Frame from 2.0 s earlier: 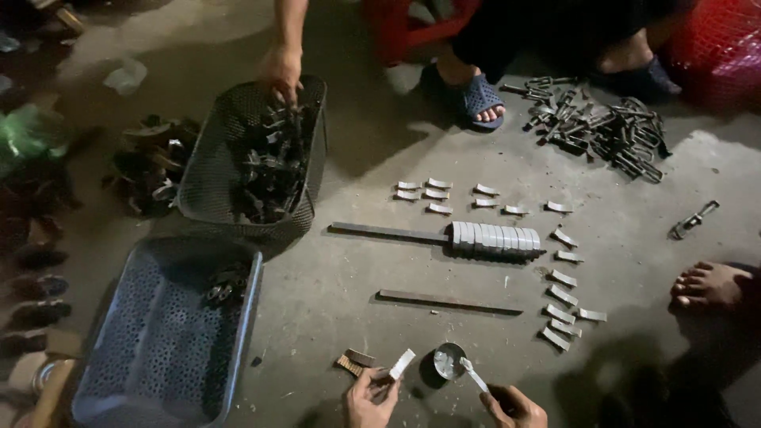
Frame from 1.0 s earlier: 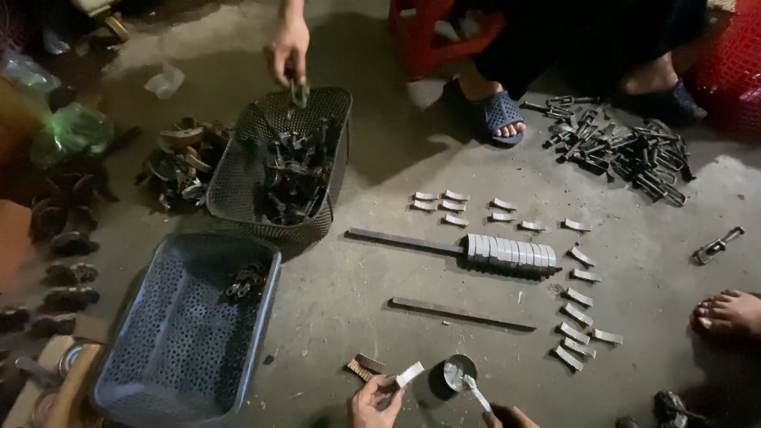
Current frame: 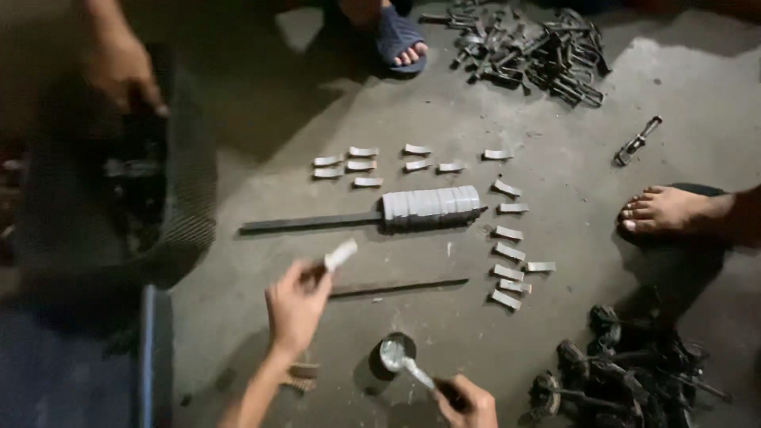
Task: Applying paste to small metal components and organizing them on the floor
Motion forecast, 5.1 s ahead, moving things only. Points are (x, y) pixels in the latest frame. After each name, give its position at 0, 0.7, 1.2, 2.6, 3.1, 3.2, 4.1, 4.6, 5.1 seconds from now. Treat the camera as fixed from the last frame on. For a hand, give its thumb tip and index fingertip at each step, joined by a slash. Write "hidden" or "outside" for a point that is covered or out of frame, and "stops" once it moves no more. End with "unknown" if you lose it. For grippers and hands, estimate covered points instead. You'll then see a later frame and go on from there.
small curved metal pad: (340, 254) (393, 181) stops
small curved metal pad: (290, 378) (290, 378) (290, 378) (290, 378) (301, 373) (316, 351) (374, 338) (375, 347) (358, 351)
thin metal spatula: (424, 379) (423, 365) (420, 355) (420, 350) (417, 350) (419, 345) (414, 367) (431, 321) (479, 229)
left hand: (331, 277)/(323, 265) (368, 186)/(367, 184) (287, 337)/(282, 365) (270, 391)/(271, 364) (288, 394)/(284, 388) (310, 381)/(300, 374) (372, 372)/(354, 364) (371, 376)/(360, 365) (347, 375)/(340, 353)
right hand: (439, 398)/(439, 386) (434, 378)/(433, 370) (428, 367)/(430, 362) (427, 365)/(432, 355) (426, 367)/(427, 364) (429, 363)/(420, 357) (418, 380)/(412, 373) (442, 343)/(438, 350) (482, 243)/(476, 248)

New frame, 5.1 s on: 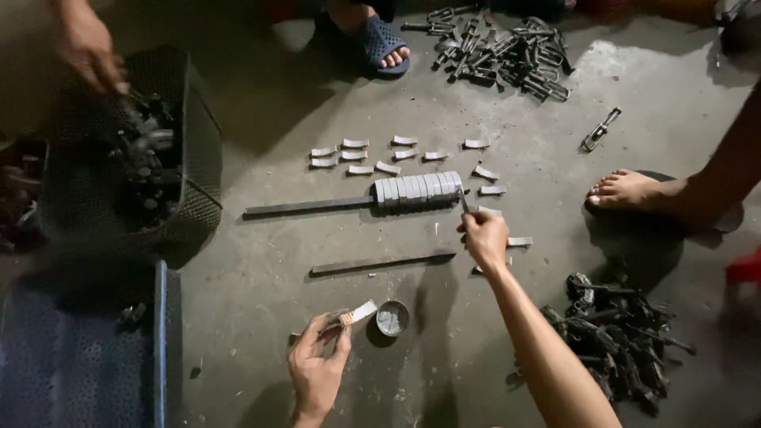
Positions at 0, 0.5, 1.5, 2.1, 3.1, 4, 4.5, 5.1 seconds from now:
small curved metal pad: (358, 314) (371, 327) (388, 310) (363, 293) (370, 298) (516, 199) stops
thin metal spatula: (464, 204) (412, 260) (401, 264) (397, 280) (406, 285) hidden hidden (414, 289)
left hand: (348, 335)/(341, 315) (358, 319)/(369, 295) (395, 335)/(370, 315) (363, 319)/(349, 309) (368, 325)/(352, 315) (510, 208)/(509, 203) (445, 208)/(440, 207) (281, 342)/(274, 317)
right hand: (467, 217)/(462, 223) (412, 283)/(406, 273) (399, 289)/(399, 286) (409, 298)/(400, 301) (415, 299)/(411, 295) (399, 352)/(396, 344) (405, 352)/(406, 344) (423, 300)/(424, 292)

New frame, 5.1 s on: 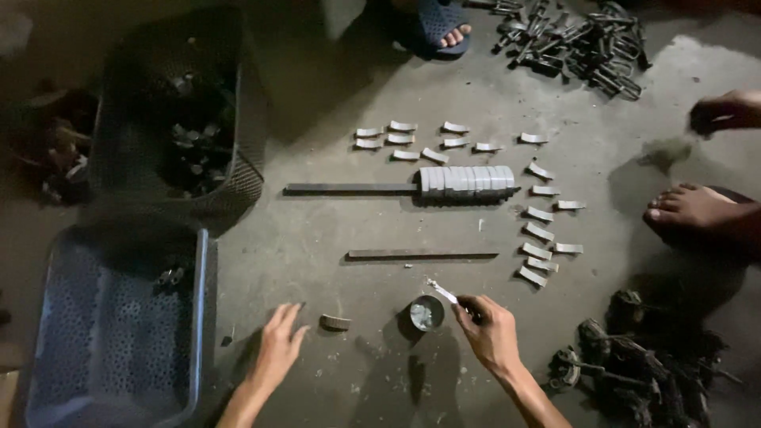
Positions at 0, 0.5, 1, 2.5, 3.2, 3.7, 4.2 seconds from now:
small curved metal pad: (334, 322) (358, 303) (381, 284) (405, 300) (398, 300) (401, 339) (413, 318)
thin metal spatula: (447, 295) (439, 308) (446, 284) (419, 313) (435, 295) (441, 291) (430, 281)
left hand: (304, 330)/(299, 305) (327, 335)/(341, 314) (369, 305)/(362, 292) (400, 329)/(385, 320) (393, 329)/(378, 321) (388, 323)/(400, 311) (410, 338)/(390, 305)
right hand: (456, 308)/(457, 300) (448, 320)/(449, 312) (462, 302)/(457, 299) (430, 322)/(429, 341) (445, 308)/(441, 310) (448, 314)/(438, 303) (433, 304)/(429, 298)

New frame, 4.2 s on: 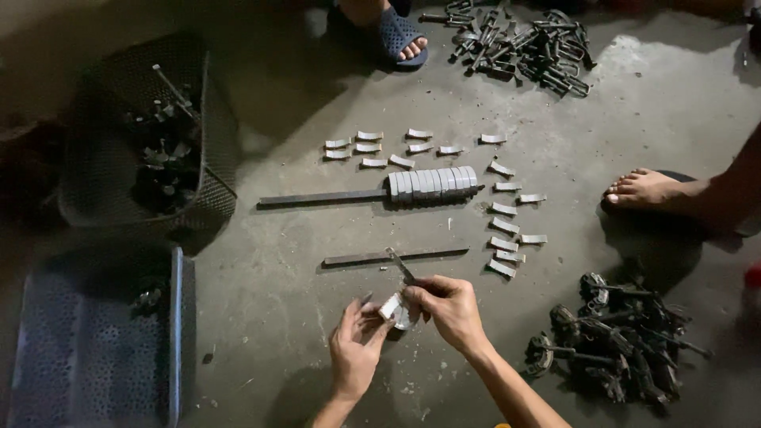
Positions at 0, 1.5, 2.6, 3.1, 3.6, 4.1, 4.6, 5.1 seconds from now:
small curved metal pad: (390, 307) (384, 300) (374, 235) (529, 146) (514, 159) stops
thin metal spatula: (405, 271) (410, 298) (404, 324) (404, 330) (404, 336) (424, 314) (416, 314) (429, 325)
left hand: (391, 327)/(370, 298) (381, 324)/(367, 320) (366, 256)/(360, 247) (519, 152)/(520, 147) (438, 190)/(427, 200) (392, 350)/(373, 293) (398, 329)/(384, 285) (361, 353)/(341, 308)
right hand: (409, 292)/(405, 288) (421, 305)/(426, 328) (412, 339)/(409, 339) unknown

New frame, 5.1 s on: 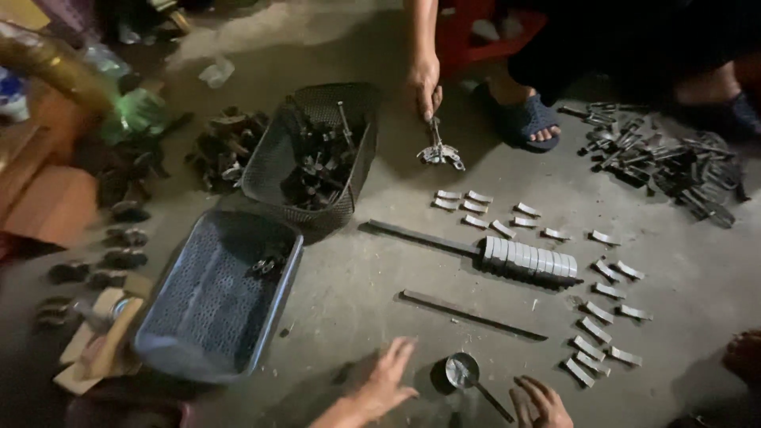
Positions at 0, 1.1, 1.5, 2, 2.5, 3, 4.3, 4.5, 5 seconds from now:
black mesh basket: (313, 158) (359, 165) (359, 179) (358, 182) (361, 178) (357, 177) (356, 185) (353, 188) (335, 190)
left hand: (414, 390)/(411, 340) (278, 255)/(272, 235) (323, 138)/(326, 133) (299, 150)/(301, 142) (309, 161)/(315, 154) (384, 206)/(386, 210) (290, 172)/(290, 155) (321, 148)/(323, 129) (357, 137)/(359, 138)
right hand: (513, 392)/(519, 381) (375, 168)/(387, 171) (372, 164)/(377, 180) (371, 164)/(377, 173) (371, 167)/(376, 175) (369, 166)/(374, 174) (368, 169)/(373, 182) stops

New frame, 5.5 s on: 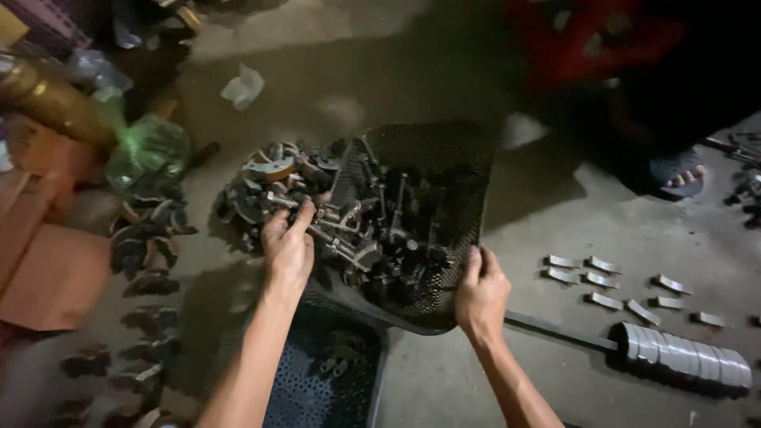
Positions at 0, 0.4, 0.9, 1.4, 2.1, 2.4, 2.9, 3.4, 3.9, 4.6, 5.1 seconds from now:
bunch of metal screw clamps: hidden hidden hidden hidden (376, 166) (351, 168) (359, 192) (364, 180) (369, 169) stops
bunch of metal screw clamps: hidden hidden hidden hidden hidden hidden hidden hidden hidden (368, 226) (346, 262)
left hand: (311, 207)/(307, 202) (286, 202)/(284, 203) (328, 216)/(322, 216) (353, 178)/(357, 161) (350, 171)/(344, 167) (308, 180)/(302, 174) (319, 196)/(317, 189) (402, 164)/(402, 153) (444, 181)/(449, 157) (339, 190)/(328, 174) (307, 231)/(295, 208)

